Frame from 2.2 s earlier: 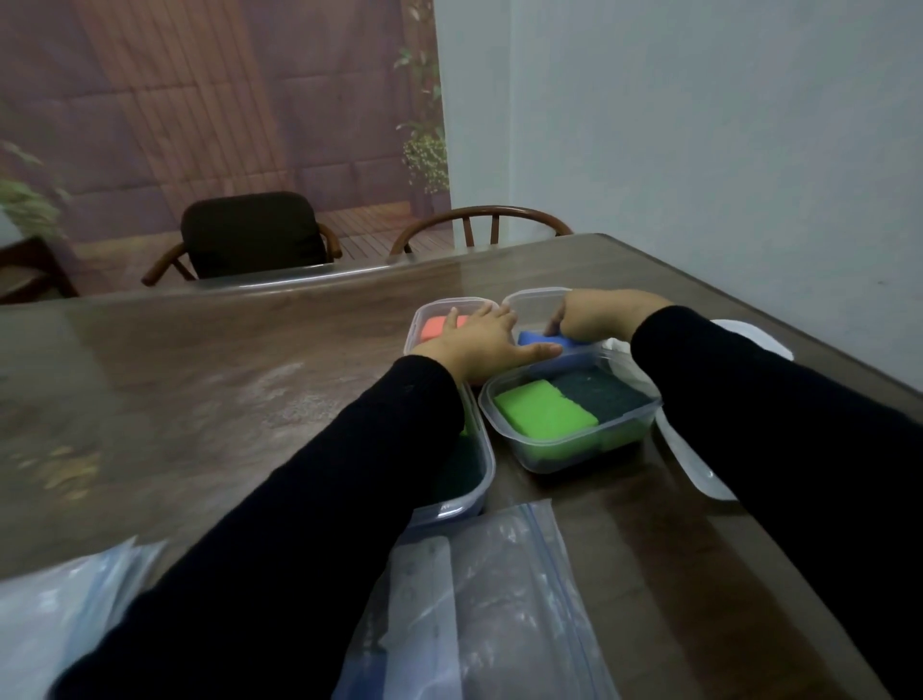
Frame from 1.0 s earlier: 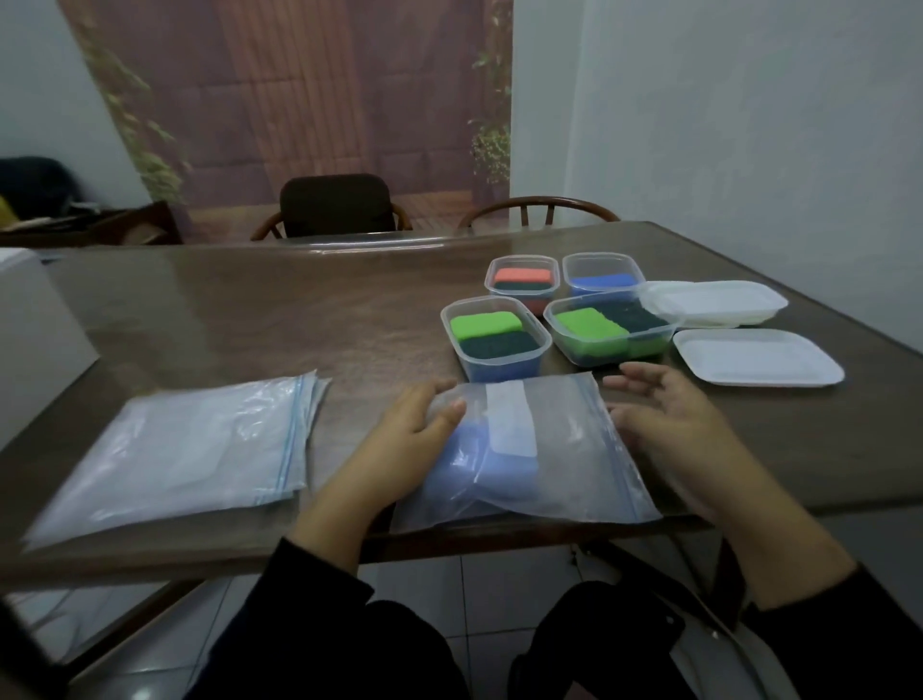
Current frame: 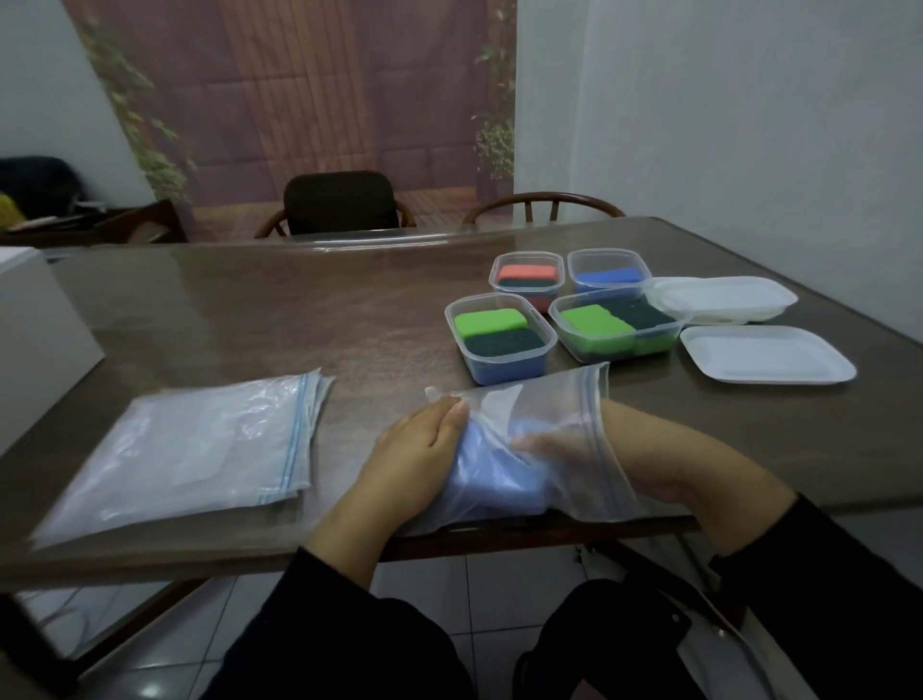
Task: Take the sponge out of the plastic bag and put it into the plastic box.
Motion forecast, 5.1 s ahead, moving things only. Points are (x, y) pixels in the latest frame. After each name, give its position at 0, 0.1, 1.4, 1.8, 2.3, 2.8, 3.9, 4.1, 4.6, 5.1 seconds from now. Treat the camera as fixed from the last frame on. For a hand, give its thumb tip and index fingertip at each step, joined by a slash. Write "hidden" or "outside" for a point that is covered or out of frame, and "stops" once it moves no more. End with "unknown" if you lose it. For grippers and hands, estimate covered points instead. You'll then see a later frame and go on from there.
blue sponge: (508, 464) (510, 463) (686, 208) (630, 229) (603, 256) (602, 261) (600, 266) stops
left hand: (463, 402)/(468, 392) (467, 408)/(466, 390) (604, 262)/(613, 255) (625, 280)/(626, 289) (636, 282)/(634, 294) (637, 280)/(634, 288) (631, 284)/(631, 292) (614, 241)/(610, 231) (533, 253)/(535, 244) (521, 428)/(496, 390)

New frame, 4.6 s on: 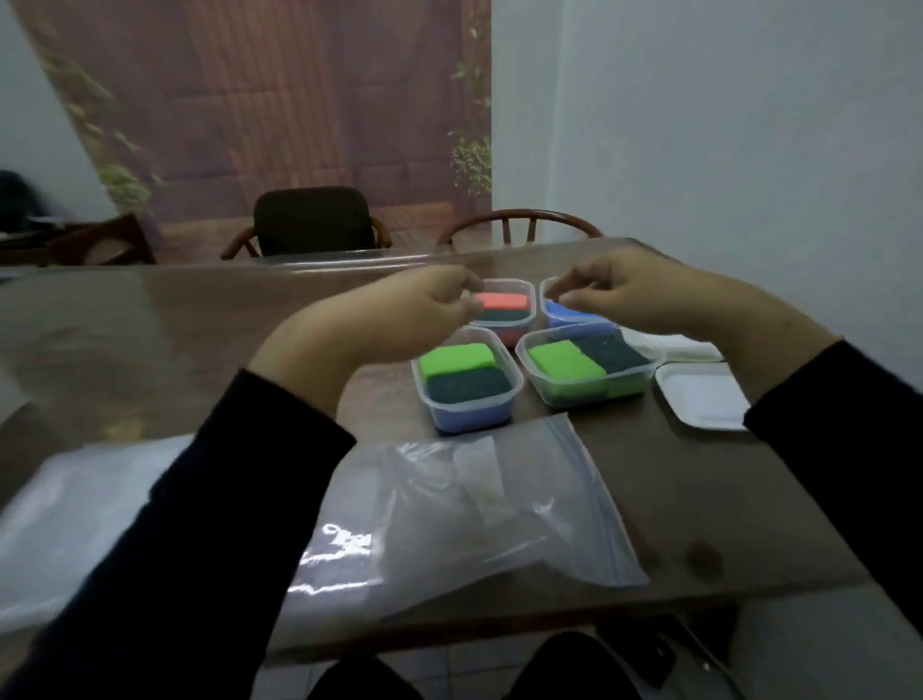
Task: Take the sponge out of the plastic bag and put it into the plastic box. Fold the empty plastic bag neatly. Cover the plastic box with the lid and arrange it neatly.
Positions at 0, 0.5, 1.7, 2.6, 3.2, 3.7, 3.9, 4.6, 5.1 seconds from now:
clear zip bag with white label: (461, 512) (488, 492) (414, 463) (161, 497) (146, 494) stops
large clear box of green sponges: (588, 364) (588, 364) (588, 364) (588, 364) (588, 364) (588, 364) (595, 366) (634, 409) (633, 464)
large white lid: (710, 395) (710, 395) (710, 395) (710, 395) (710, 395) (710, 395) (737, 398) (819, 388) (647, 387)
left hand: (490, 302)/(495, 288) (483, 489)/(458, 441) (261, 422)/(299, 431) (5, 529)/outside (289, 441)/(293, 428) (571, 381)/(561, 351) (555, 382)/(554, 368) (691, 463)/(676, 448) (583, 381)/(564, 413)
right hand: (557, 299)/(540, 302) (498, 484)/(496, 449) (527, 445)/(511, 460) (247, 499)/(237, 497) (413, 411)/(416, 431) (806, 399)/(810, 392) (831, 418)/(843, 421) outside (718, 348)/(700, 353)

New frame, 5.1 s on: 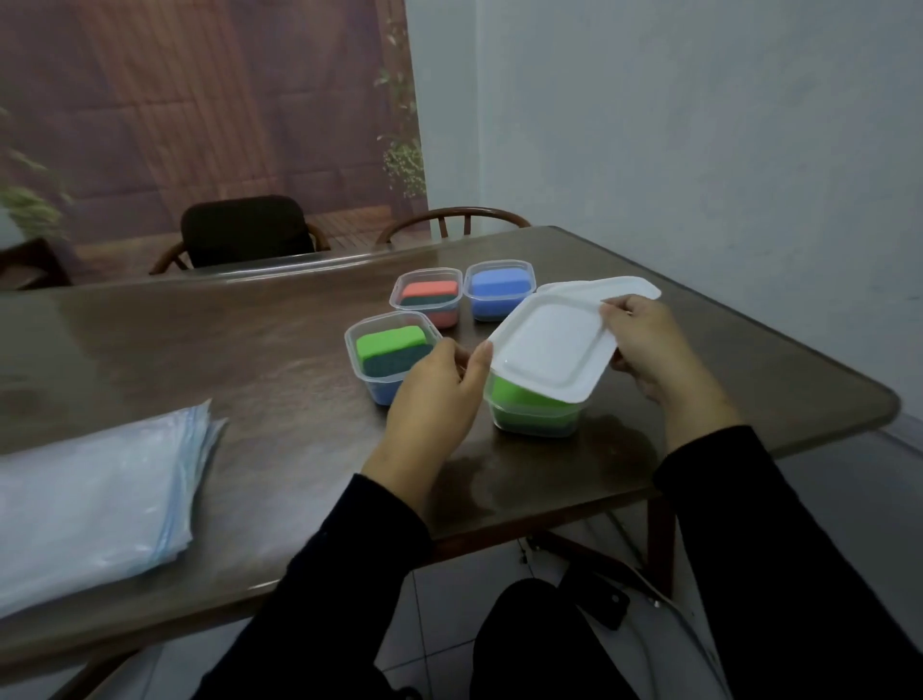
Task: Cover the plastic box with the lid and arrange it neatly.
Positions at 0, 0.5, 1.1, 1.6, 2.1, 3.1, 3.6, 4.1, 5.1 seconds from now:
large clear box of green sponges: (537, 398) (537, 398) (537, 409) (545, 417) (545, 419) (546, 427) (547, 430) (551, 407) (547, 415)
large white lid: (554, 343) (539, 363) (535, 363) (543, 372) (541, 372) (543, 382) (544, 385) (549, 373) (543, 377)
left hand: (490, 338)/(480, 369) (486, 369)/(472, 396) (500, 375)/(494, 408) (495, 328)/(475, 340) (489, 330)/(488, 350) (500, 326)/(485, 354) (504, 332)/(495, 348) (467, 357)/(472, 353) (491, 343)/(497, 366)
right hand: (605, 303)/(593, 310) (577, 317)/(580, 318) (580, 367)/(584, 347) (555, 312)/(575, 301) (573, 312)/(566, 330) (551, 315)/(569, 331) (548, 323)/(568, 350) (558, 312)/(581, 342) (574, 333)/(581, 362)

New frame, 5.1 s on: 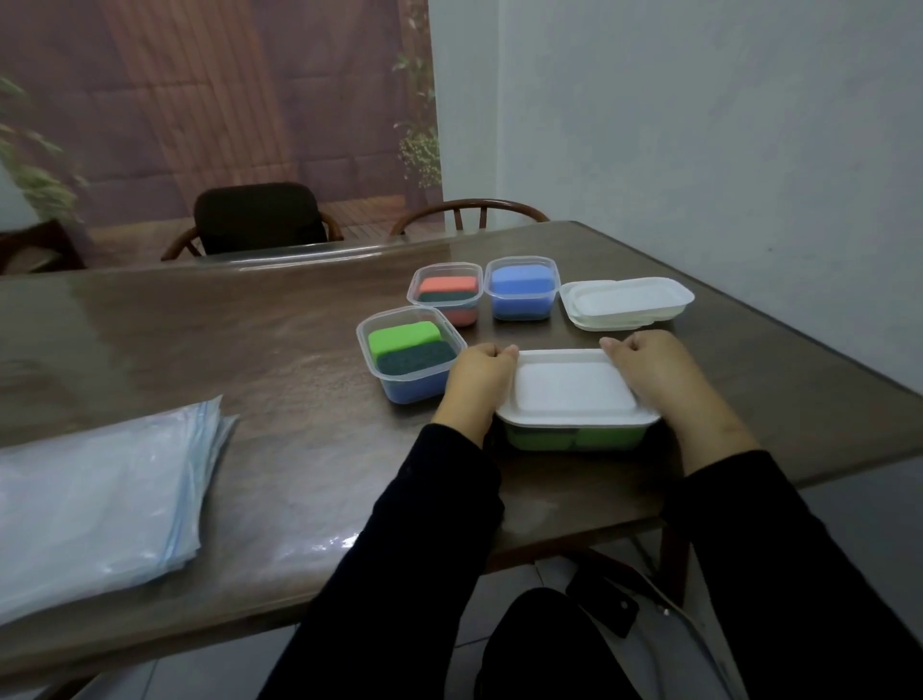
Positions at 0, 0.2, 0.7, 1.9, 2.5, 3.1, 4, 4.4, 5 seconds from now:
large clear box of green sponges: (575, 424) (569, 426) (561, 428) hidden hidden (765, 394) stops
medium clear box of green and blue sponges: (411, 355) (411, 355) (411, 355) (411, 355) (416, 353) (411, 354) (451, 418) stops
large white lid: (575, 385) (564, 387) (562, 390) (778, 360) stops
medium white lid: (632, 297) (632, 297) (632, 297) (632, 297) (624, 284) (529, 264) (452, 378) stops
left hand: (515, 345)/(521, 369) (520, 345)/(524, 366) (492, 325)/(501, 323) (374, 315)/(393, 314) (373, 328)/(391, 325) (374, 357)/(363, 364) (410, 365)/(412, 381) (416, 369)/(398, 409) (420, 383)/(413, 435)
right hand: (605, 337)/(611, 368) (569, 343)/(563, 336) (520, 428)/(521, 358) (678, 288)/(684, 286) (691, 277)/(695, 278) (602, 263)/(598, 284) (481, 325)/(478, 332) (481, 350)/(517, 384) (488, 381)/(509, 425)

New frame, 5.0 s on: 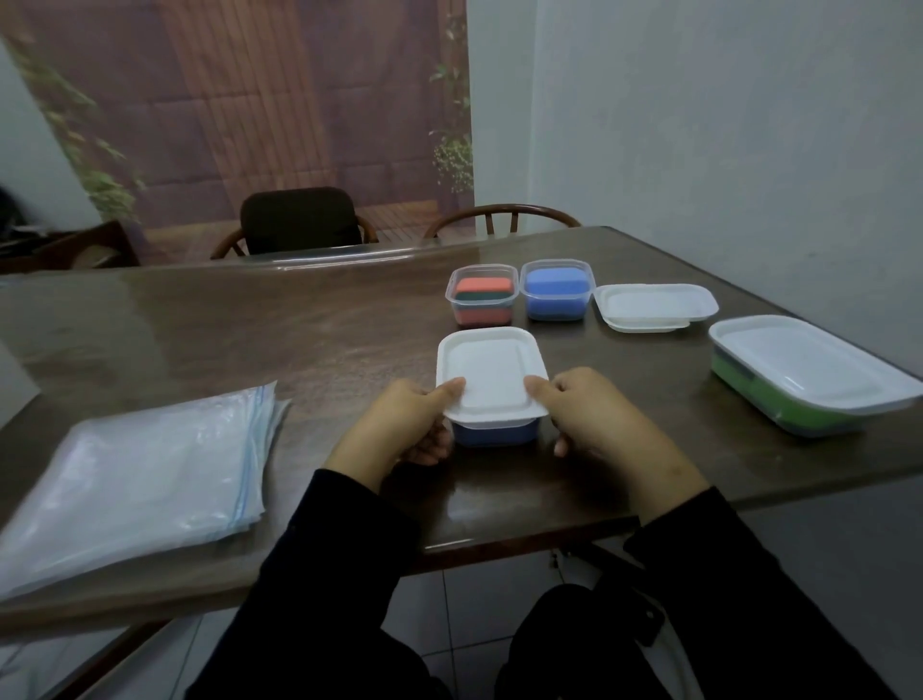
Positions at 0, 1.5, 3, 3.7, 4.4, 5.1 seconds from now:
medium clear box of green and blue sponges: (493, 413) (499, 413) (507, 409) (665, 400) (685, 395) (685, 395)
medium white lid: (492, 374) (496, 378) (513, 382) (673, 370) (687, 363) (687, 363)
left hand: (463, 374)/(454, 423) (465, 331)/(460, 358) (485, 321)/(484, 321) (486, 340)/(493, 337) (510, 335)/(522, 338) (510, 340)/(522, 343)
right hand: (527, 375)/(547, 417) (506, 323)/(524, 348) (506, 434)/(502, 361) (639, 396)/(693, 366) (661, 282)/(687, 286) (720, 301)/(720, 312)

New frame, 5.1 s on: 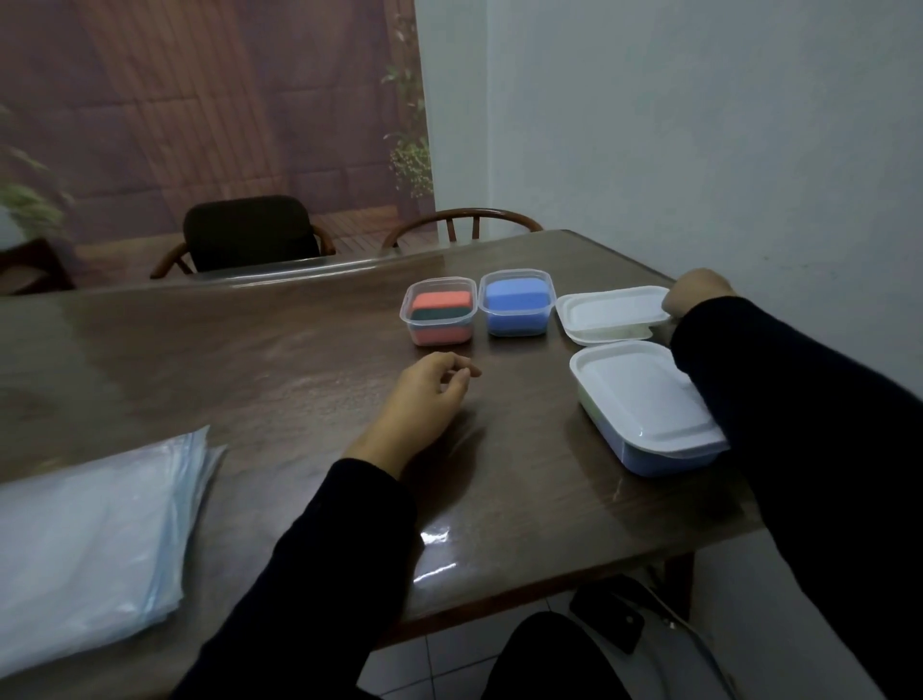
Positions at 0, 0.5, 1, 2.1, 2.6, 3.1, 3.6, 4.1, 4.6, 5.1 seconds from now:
small clear box of orange sponges: (440, 312) (443, 309) (442, 311) (407, 458) (407, 458) (405, 452) (408, 450) (413, 452) (419, 469) (426, 461)
small white lid: (617, 309) (613, 239) (542, 287) (420, 385) (405, 395) (401, 407) (406, 399) (412, 404) (416, 422) (423, 418)
left hand: (467, 366)/(480, 368) (437, 327)/(438, 313) (411, 333)/(422, 316) (310, 409)/(333, 419) (344, 389)/(359, 434) (329, 408)/(331, 447) (337, 405)/(347, 435) (360, 405)/(361, 445) (377, 426)/(378, 458) (372, 371)/(378, 391)
right hand: (680, 310)/(681, 322) (673, 254)/(667, 271) (612, 289)/(606, 309) (494, 333)/(490, 354) (441, 379)/(459, 369) (440, 411)/(445, 373) (451, 396)/(460, 381) (459, 408)/(463, 396) (463, 430)/(471, 414) (435, 360)/(442, 355)

